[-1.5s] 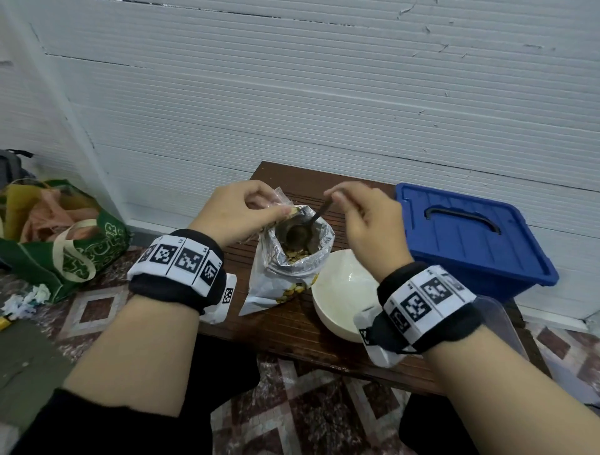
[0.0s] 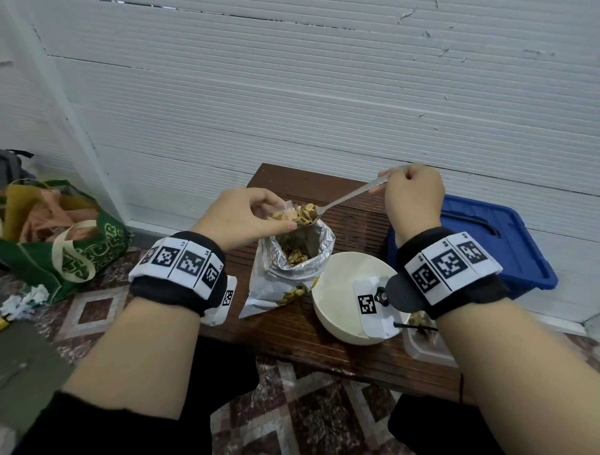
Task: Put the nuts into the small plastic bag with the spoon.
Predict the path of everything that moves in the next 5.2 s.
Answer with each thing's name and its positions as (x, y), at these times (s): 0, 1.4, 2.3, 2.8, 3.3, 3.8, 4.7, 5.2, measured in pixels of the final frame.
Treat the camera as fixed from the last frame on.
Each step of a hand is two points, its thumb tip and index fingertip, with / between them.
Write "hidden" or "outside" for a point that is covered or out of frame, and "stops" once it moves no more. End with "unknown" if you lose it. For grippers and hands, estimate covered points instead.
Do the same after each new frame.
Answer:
metal spoon: (345, 198) (327, 231) (354, 239) (377, 246) stops
small clear plastic bag: (279, 215) (281, 198) (461, 236) (463, 269) (444, 275) (500, 313) (488, 332) (488, 332)
left hand: (297, 228)/(288, 214) (292, 184)/(283, 173) (413, 228)/(413, 199) (420, 285)/(417, 240) (417, 286)/(408, 254) (395, 287)/(383, 267) (381, 322)/(378, 290) (383, 312)/(383, 308)
right hand: (396, 175)/(375, 180) (347, 211)/(341, 219) (446, 192)/(429, 218) (426, 233)/(429, 255) (415, 252)/(419, 257) (484, 287)/(481, 298) (451, 268)/(451, 282) (425, 261)/(424, 272)

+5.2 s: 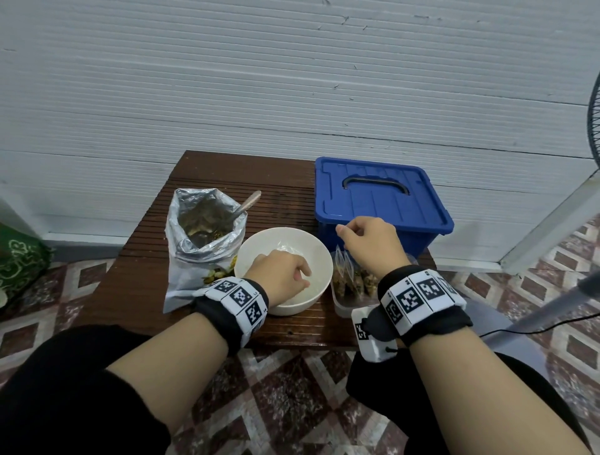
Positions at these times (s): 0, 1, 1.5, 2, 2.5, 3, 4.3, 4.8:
metal spoon: (238, 211) (238, 211) (238, 211) (238, 211) (238, 211) (238, 211) (170, 201) (200, 204)
small clear plastic bag: hidden (317, 235) (320, 242) (326, 242) (316, 240) (302, 218) (185, 197) (187, 199)
left hand: (310, 279)/(311, 276) (298, 215)/(301, 218) (296, 228)/(295, 216) (339, 274)/(331, 218) (330, 255)/(324, 233) (321, 234)/(313, 201) (208, 212)/(197, 186) (208, 214)/(197, 184)
right hand: (339, 224)/(341, 235) (335, 238)/(335, 231) (335, 239)/(340, 229) (321, 241)/(330, 223) (328, 237)/(331, 222) (341, 179)/(331, 189) (207, 206)/(209, 216) (241, 191)/(237, 209)

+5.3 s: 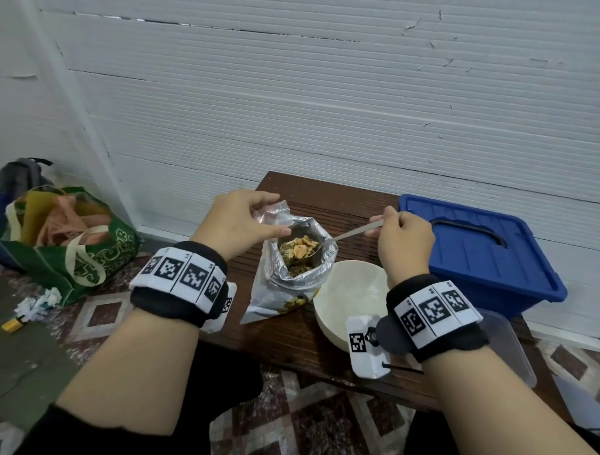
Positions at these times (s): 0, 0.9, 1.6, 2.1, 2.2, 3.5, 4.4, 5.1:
metal spoon: (339, 237) (339, 210) (320, 235) (321, 240) (323, 243) (343, 211) (309, 236) (326, 248)
small clear plastic bag: (275, 215) (297, 229) (279, 222) (277, 225) (277, 225) (295, 227) (275, 226) (277, 228)
left hand: (292, 233)/(282, 198) (327, 247)/(307, 229) (304, 233)/(291, 219) (304, 235)/(292, 219) (304, 235)/(292, 219) (323, 241)/(304, 228) (302, 223)/(290, 217) (304, 225)/(291, 218)
right hand: (394, 207)/(368, 221) (381, 176)/(358, 193) (335, 212)/(323, 219) (337, 221)/(325, 233) (345, 221)/(329, 235) (393, 175)/(368, 191) (319, 228)/(314, 238) (358, 214)/(341, 234)

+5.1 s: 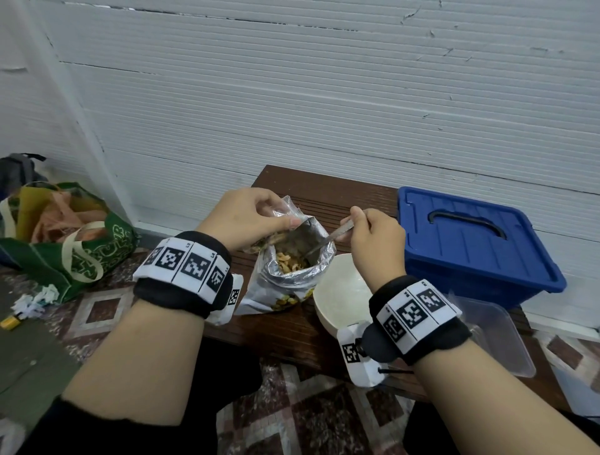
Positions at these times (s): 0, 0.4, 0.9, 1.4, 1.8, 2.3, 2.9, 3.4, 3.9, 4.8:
metal spoon: (326, 240) (341, 229) (356, 205) (344, 201) (341, 175) (334, 238) (323, 242) (319, 227) (322, 232) (324, 233)
foil pouch of nuts: (286, 271) (286, 271) (286, 271) (286, 271) (286, 271) (286, 271) (289, 268) (287, 262) (289, 263) (294, 260)
small clear plastic bag: (276, 221) (270, 226) (278, 227) (289, 227) (282, 212) (273, 217) (273, 219) (268, 214) (275, 212) (422, 264)
left hand: (304, 218)/(290, 211) (297, 222)/(287, 215) (304, 237)/(295, 223) (311, 240)/(301, 219) (305, 213)/(292, 203) (295, 207)/(284, 201) (297, 211)/(286, 205) (294, 206)/(282, 202) (301, 205)/(289, 197) (439, 268)/(435, 231)
right hand: (357, 206)/(340, 227) (397, 193)/(374, 208) (416, 165)/(387, 181) (396, 163)/(369, 179) (400, 141)/(374, 153) (363, 203)/(348, 219) (323, 241)/(327, 243) (320, 224)/(321, 226) (321, 226)/(327, 225) (440, 234)/(435, 254)

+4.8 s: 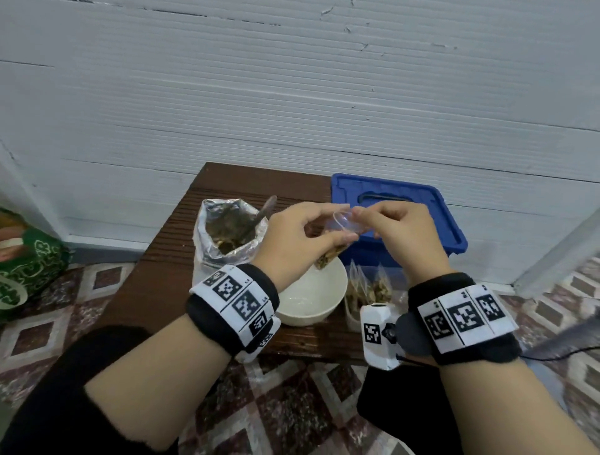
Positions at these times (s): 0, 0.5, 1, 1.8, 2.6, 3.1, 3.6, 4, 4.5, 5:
metal spoon: (255, 220) (255, 220) (255, 220) (255, 220) (255, 220) (255, 220) (255, 220) (255, 220) (252, 222) (237, 211)
small clear plastic bag: (336, 236) (416, 272) (403, 286) (400, 293) stops
small clear plastic bag: hidden hidden hidden (330, 252) (339, 260) (331, 258) (338, 258) (315, 233) (198, 176) (208, 201)
left hand: (354, 239)/(349, 206) (345, 264)/(338, 247) (324, 294)/(314, 267) (335, 252)/(334, 257) (352, 275)/(337, 221) (353, 279)/(346, 237) (361, 279)/(346, 241) (331, 241)/(325, 221) (223, 173)/(207, 163) (230, 208)/(215, 193)
right hand: (354, 209)/(352, 228) (416, 242)/(420, 258) (397, 258)/(401, 275) (368, 240)/(368, 245) (352, 255)/(356, 238) (350, 259)/(350, 236) (349, 258)/(353, 237) (350, 210)/(347, 217) (263, 205)/(270, 205) (249, 197)/(241, 199)

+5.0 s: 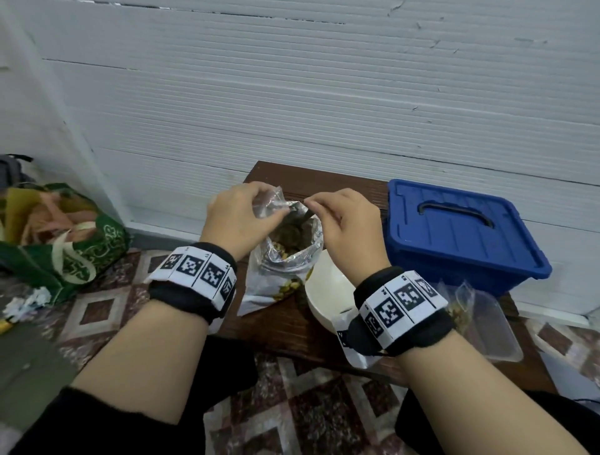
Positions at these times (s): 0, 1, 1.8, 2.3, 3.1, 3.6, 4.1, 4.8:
metal spoon: (305, 217) (322, 231) (350, 201) (337, 192) (333, 182) (328, 178) (326, 180) (338, 174)
small clear plastic bag: (269, 203) (281, 208) (278, 218) (289, 216) (284, 215) (285, 212) (283, 214) (288, 208)
left hand: (290, 210)/(276, 195) (303, 217)/(291, 200) (308, 230)/(293, 213) (312, 224)/(301, 209) (309, 227)/(297, 206) (310, 221)/(294, 206) (303, 223)/(291, 204) (309, 220)/(296, 209)
right hand: (313, 202)/(303, 203) (352, 206)/(338, 218) (399, 173)/(379, 184) (371, 165)/(355, 179) (370, 159)/(354, 163) (370, 155)/(351, 160) (368, 156)/(350, 161) (387, 148)/(367, 152)

